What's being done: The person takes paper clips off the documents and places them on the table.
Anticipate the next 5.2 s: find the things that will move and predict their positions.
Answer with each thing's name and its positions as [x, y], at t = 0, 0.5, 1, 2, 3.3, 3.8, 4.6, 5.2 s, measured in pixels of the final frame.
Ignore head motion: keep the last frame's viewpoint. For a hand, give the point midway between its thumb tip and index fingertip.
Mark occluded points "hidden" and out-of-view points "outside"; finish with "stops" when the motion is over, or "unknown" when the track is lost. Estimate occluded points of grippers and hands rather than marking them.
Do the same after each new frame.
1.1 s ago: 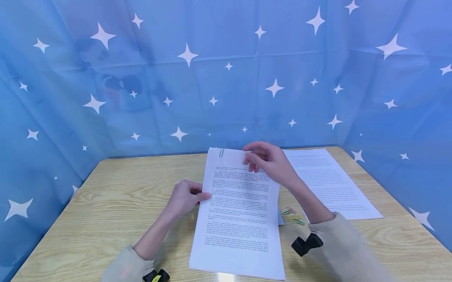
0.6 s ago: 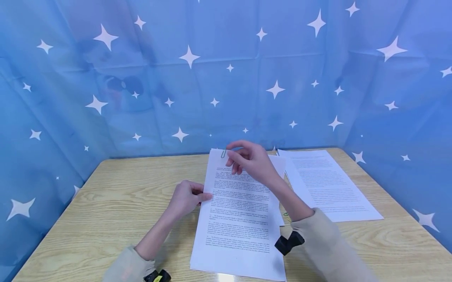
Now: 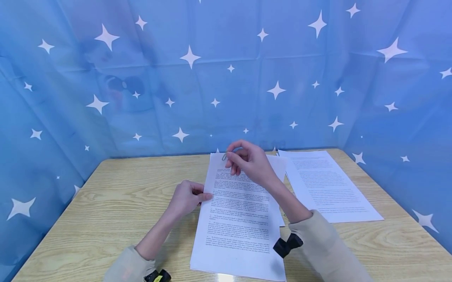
green paper clip: [225, 156] [226, 154] [234, 151] [268, 172] hidden hidden [292, 227] [292, 227]
stack of printed white pages: [242, 214] [241, 214] [240, 212] [237, 207] stops
right hand: [232, 154] [234, 151] [243, 150] [275, 169] [296, 207] [296, 220] [298, 212] [286, 188]

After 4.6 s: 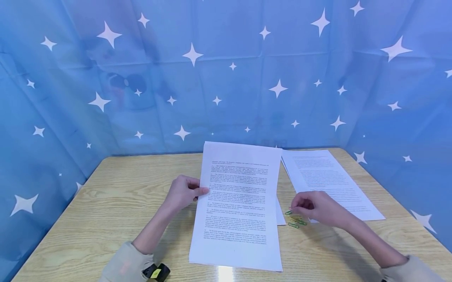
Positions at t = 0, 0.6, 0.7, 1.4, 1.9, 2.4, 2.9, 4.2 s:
stack of printed white pages: [238, 203] [238, 202] [238, 202] [235, 195] [227, 186] [212, 178] [191, 176] [161, 190]
left hand: [213, 191] [213, 191] [213, 191] [210, 186] [200, 176] [187, 168] [167, 165] [140, 174]
right hand: [299, 211] [287, 187] [284, 186] [277, 189] [269, 180] [255, 170] [234, 171] [199, 184]

